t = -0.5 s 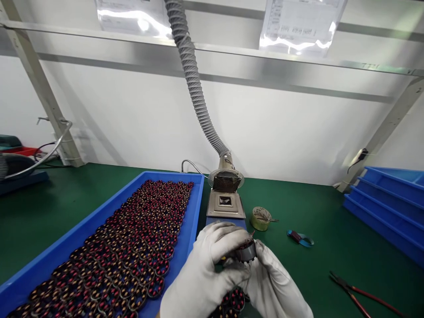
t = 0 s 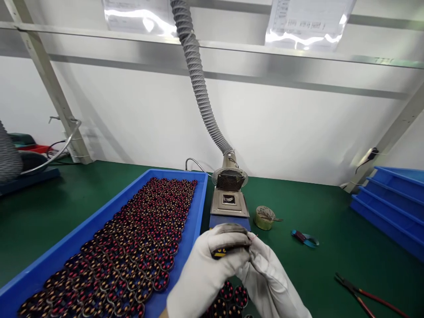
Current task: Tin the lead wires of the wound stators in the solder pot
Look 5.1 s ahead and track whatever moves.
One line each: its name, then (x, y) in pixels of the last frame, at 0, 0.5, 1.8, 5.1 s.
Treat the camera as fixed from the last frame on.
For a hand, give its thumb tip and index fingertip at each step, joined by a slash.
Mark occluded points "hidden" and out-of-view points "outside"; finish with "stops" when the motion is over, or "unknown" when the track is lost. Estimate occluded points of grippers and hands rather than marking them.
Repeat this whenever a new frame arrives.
red-wound stator: (244, 250) (251, 247) (248, 249) (249, 207)
left hand: (244, 248)/(246, 238) (249, 266)/(253, 233) (218, 227)/(220, 220) unknown
right hand: (255, 248)/(245, 231) (264, 238)/(246, 239) (244, 258)/(257, 255) (255, 213)/(252, 205)

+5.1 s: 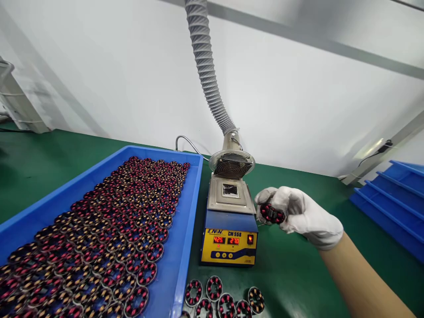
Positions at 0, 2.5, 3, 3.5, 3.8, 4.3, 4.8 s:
red-wound stator: (272, 213) (222, 229) outside outside outside hidden hidden
right hand: (283, 224)/(277, 209) (230, 237)/(221, 212) outside unknown

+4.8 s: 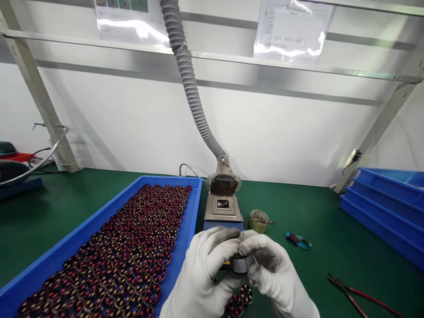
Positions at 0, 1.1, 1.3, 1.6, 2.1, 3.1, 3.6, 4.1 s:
gold-wound stator: (241, 262) (238, 250) (236, 256) (232, 255) (238, 249) (238, 247) (240, 255) (231, 260)
left hand: (240, 272)/(242, 247) (222, 259)/(227, 232) (240, 274)/(244, 246) (215, 243)/(217, 236) (223, 265)/(225, 231) (208, 244)/(209, 237) (212, 238)/(210, 223) (217, 243)/(211, 225)
right hand: (248, 268)/(243, 255) (252, 247)/(236, 240) (246, 249)/(236, 237) (240, 253)/(226, 238) (253, 242)/(234, 241) (232, 258)/(246, 237) (230, 262)/(248, 259) (229, 267)/(242, 261)

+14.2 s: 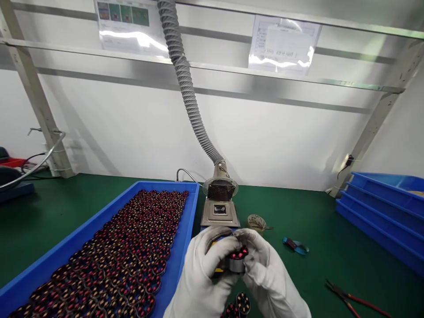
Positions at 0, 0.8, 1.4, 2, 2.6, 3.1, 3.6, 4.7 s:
red-wound stator: (237, 258) (241, 271) (237, 253) (237, 253) (231, 256) (239, 253) (236, 263) (229, 262)
left hand: (234, 264)/(238, 244) (233, 272)/(240, 261) (224, 262)/(233, 249) (220, 256)/(223, 235) (212, 246)/(215, 238) (225, 266)/(224, 234) (212, 249)/(212, 245) (224, 254)/(226, 233)
right hand: (246, 259)/(237, 236) (252, 264)/(249, 254) (244, 261)/(232, 236) (250, 249)/(235, 243) (241, 257)/(229, 241) (254, 245)/(238, 244) (248, 255)/(234, 252) (227, 272)/(237, 259)

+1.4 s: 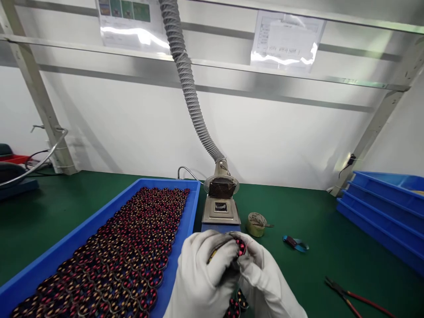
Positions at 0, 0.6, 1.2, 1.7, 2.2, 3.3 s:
red-wound stator: (238, 248) (238, 248) (232, 251) (240, 249) (237, 257) (231, 256)
left hand: (226, 257)/(234, 245) (221, 251)/(225, 231) (213, 241)/(216, 233) (226, 261)/(225, 230) (214, 244)/(214, 240) (225, 249)/(227, 229)
right hand: (245, 256)/(234, 232) (251, 245)/(236, 239) (242, 252)/(230, 237) (255, 241)/(239, 239) (249, 250)/(235, 247) (228, 267)/(239, 254)

